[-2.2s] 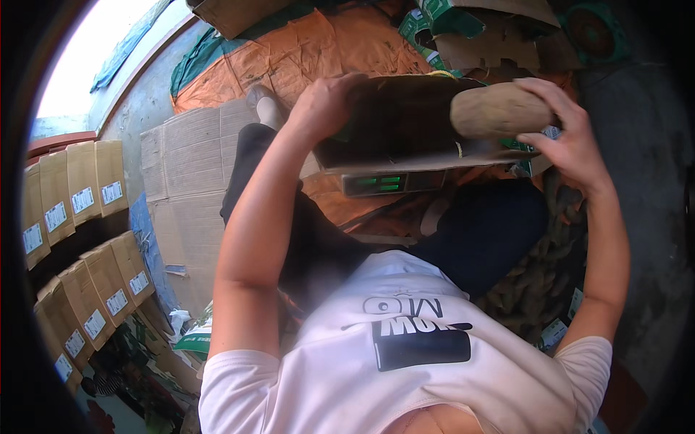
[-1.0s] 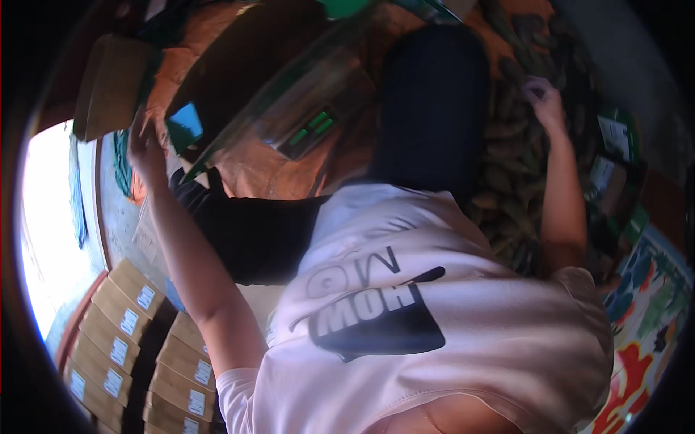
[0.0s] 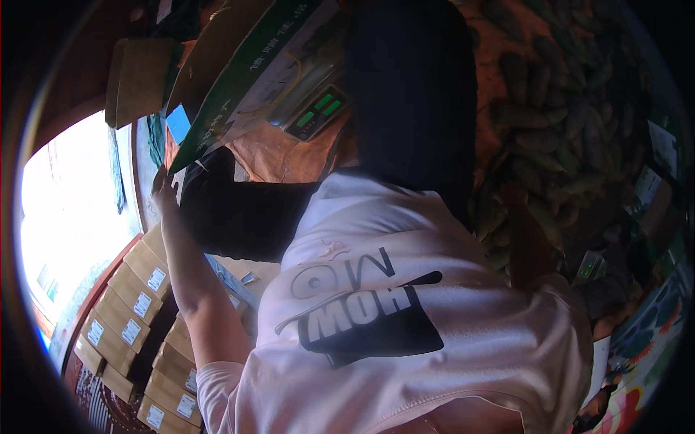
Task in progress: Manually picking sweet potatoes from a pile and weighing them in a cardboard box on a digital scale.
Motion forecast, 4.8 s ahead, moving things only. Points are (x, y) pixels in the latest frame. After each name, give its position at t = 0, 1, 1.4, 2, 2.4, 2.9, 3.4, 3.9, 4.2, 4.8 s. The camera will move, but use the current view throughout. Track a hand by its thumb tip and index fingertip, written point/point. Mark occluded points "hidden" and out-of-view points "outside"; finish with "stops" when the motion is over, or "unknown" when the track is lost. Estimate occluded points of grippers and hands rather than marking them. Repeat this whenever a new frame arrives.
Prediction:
plump brown sweet potato: hidden outside (206, 17) (259, 46) stops
left hand: (167, 173)/(163, 164) (161, 113)/(159, 104) (183, 91)/(186, 79) (189, 90)/(195, 75) (171, 95)/(174, 87) (163, 134)/(168, 127) (165, 158)/(172, 153) (164, 154)/(172, 149) (156, 142)/(161, 133) (178, 91)/(183, 83)
right hand: (497, 196)/(503, 186) outside (219, 21)/(181, 6) (226, 36)/(208, 34) (538, 31)/(536, 16) (512, 165)/(509, 163) (480, 169)/(480, 166) (477, 173)/(479, 169) (496, 179)/(499, 173) outside

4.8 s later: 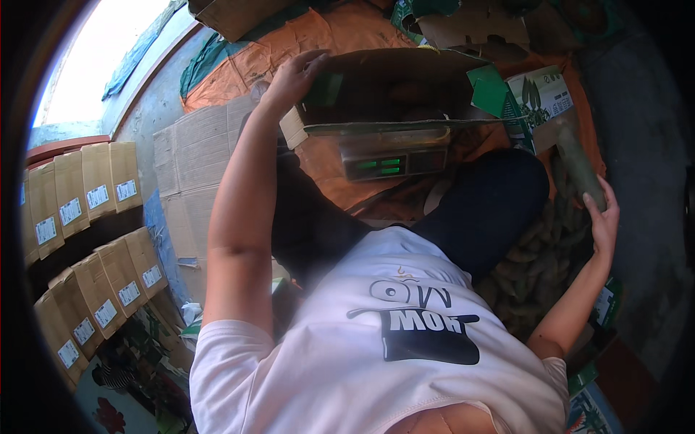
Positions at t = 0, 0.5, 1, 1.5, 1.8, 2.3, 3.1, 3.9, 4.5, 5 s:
long greenish sweet potato: (581, 168) (406, 105) (422, 121) hidden hidden hidden hidden hidden hidden hidden
left hand: (322, 55)/(323, 50) (328, 69)/(337, 66) (324, 67)/(331, 62) (281, 56)/(282, 50) (242, 80)/(244, 75) (220, 84)/(223, 72) (216, 80)/(219, 75) (303, 59)/(305, 55) (318, 68)/(324, 63) (283, 61)/(290, 54)
right hand: (584, 196)/(593, 177) (435, 108)/(424, 79) (582, 145)/(583, 130) (472, 262)/(472, 257) (442, 255)/(443, 251) (425, 274)/(430, 270) (479, 318)/(488, 318) (585, 192)/(599, 183) (445, 79)/(443, 41) (550, 240)/(553, 235)

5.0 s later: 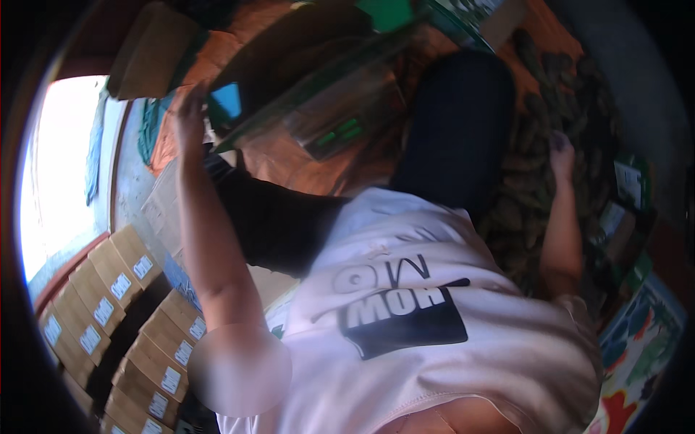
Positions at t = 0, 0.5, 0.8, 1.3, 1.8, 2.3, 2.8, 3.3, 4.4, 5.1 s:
green and white cardboard box with green flaps: (315, 71) (315, 71) (315, 71) (315, 71) (315, 71) (315, 71) (296, 71) (304, 71) stops
long greenish sweet potato: hidden hidden hidden hidden hidden (549, 50) (362, 48) (353, 57) stops
left hand: (197, 93)/(201, 83) (169, 124)/(169, 110) (144, 159)/(147, 152) (151, 159)/(152, 150) (160, 131)/(162, 122) (215, 78)/(217, 75) (229, 73)/(237, 67) (219, 71)/(219, 61) (173, 130)/(174, 125) (146, 168)/(147, 162)
right hand: (552, 136)/(554, 130) (487, 229)/(485, 231) (468, 233)/(476, 227) (462, 237)/(479, 234) (482, 215)/(487, 204) (556, 72)/(564, 48) (334, 39)/(323, 39) outside (513, 192)/(513, 185) (471, 210)/(474, 210)

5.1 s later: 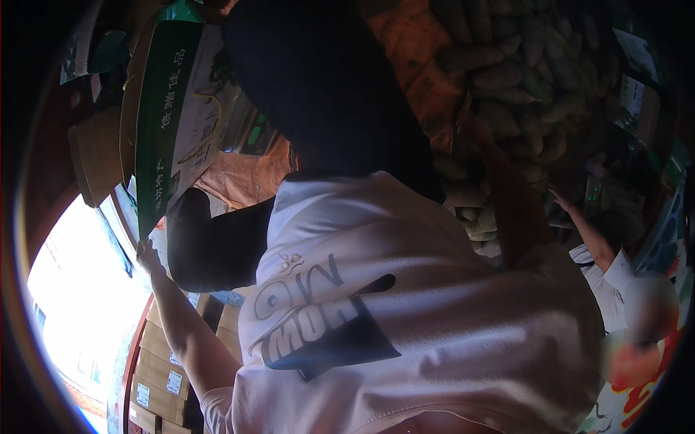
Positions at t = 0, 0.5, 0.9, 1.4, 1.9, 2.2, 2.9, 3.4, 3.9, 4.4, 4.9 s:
tapered pinkish-brown sweet potato: hidden hidden hidden hidden (487, 42) outside (83, 144) (134, 192) stops
left hand: (145, 238)/(144, 232) (149, 244)/(151, 242) (148, 249)/(152, 246) (148, 250)/(149, 246) (122, 221)/(122, 211) (131, 165)/(134, 156) (139, 152)/(142, 139) (139, 146)/(139, 135) (129, 162)/(130, 153) (129, 170)/(131, 160) (130, 172)/(133, 166)
right hand: (458, 125)/(462, 123) (504, 78)/(517, 63) (505, 89)/(521, 67) (489, 108)/(505, 80) (488, 66)/(498, 38) unknown

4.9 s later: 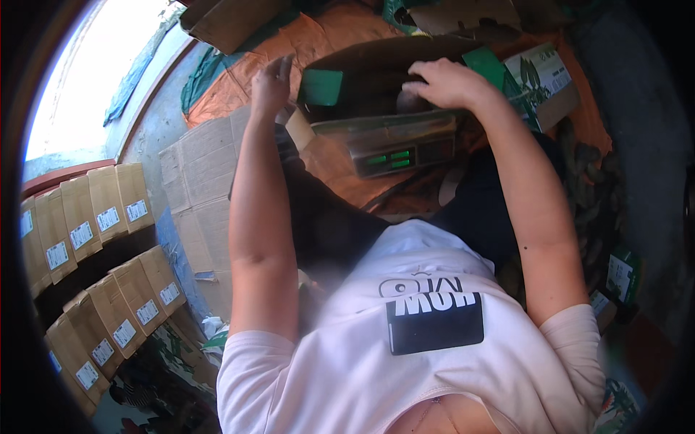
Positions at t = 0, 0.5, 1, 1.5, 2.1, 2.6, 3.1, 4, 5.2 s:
green and white cardboard box with green flaps: (396, 87) (396, 87) (403, 88) (418, 84) (255, 136) (222, 291) (205, 302) stops
left hand: (290, 58)/(289, 56) (233, 66)/(237, 60) (310, 44)/(307, 31) (346, 57)/(348, 51) (216, 159)/(218, 151) (175, 273)/(179, 274) (172, 284)/(169, 276) outside (345, 2)/outside
right hand: (407, 88)/(415, 73) (419, 104)/(408, 67) (494, 104)/(489, 101) (499, 91)/(494, 90) (309, 83)/(308, 86) (276, 262)/(274, 261) (258, 250)/(248, 248) (564, 136)/(569, 131) (548, 106)/(548, 105)

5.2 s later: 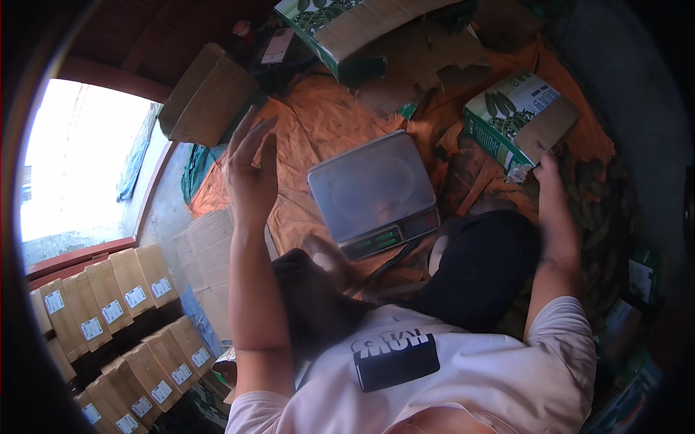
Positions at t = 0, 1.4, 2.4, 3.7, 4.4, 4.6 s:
green and white printed cardboard box: (519, 122) (363, 199) stops
slender dark sweet potato: hidden hidden hidden hidden (528, 287) (580, 238)
left hand: (270, 135)/(271, 119) (278, 177)/(280, 162) (247, 188)/(245, 158) (223, 204)/(222, 188) (247, 175)/(245, 157) (278, 172)/(273, 152)
right hand: (537, 137)/(537, 134) (457, 203)/(444, 195) (533, 274)/(535, 267) (459, 340)/(461, 321) (520, 290)/(521, 282) (584, 253)/(595, 237)

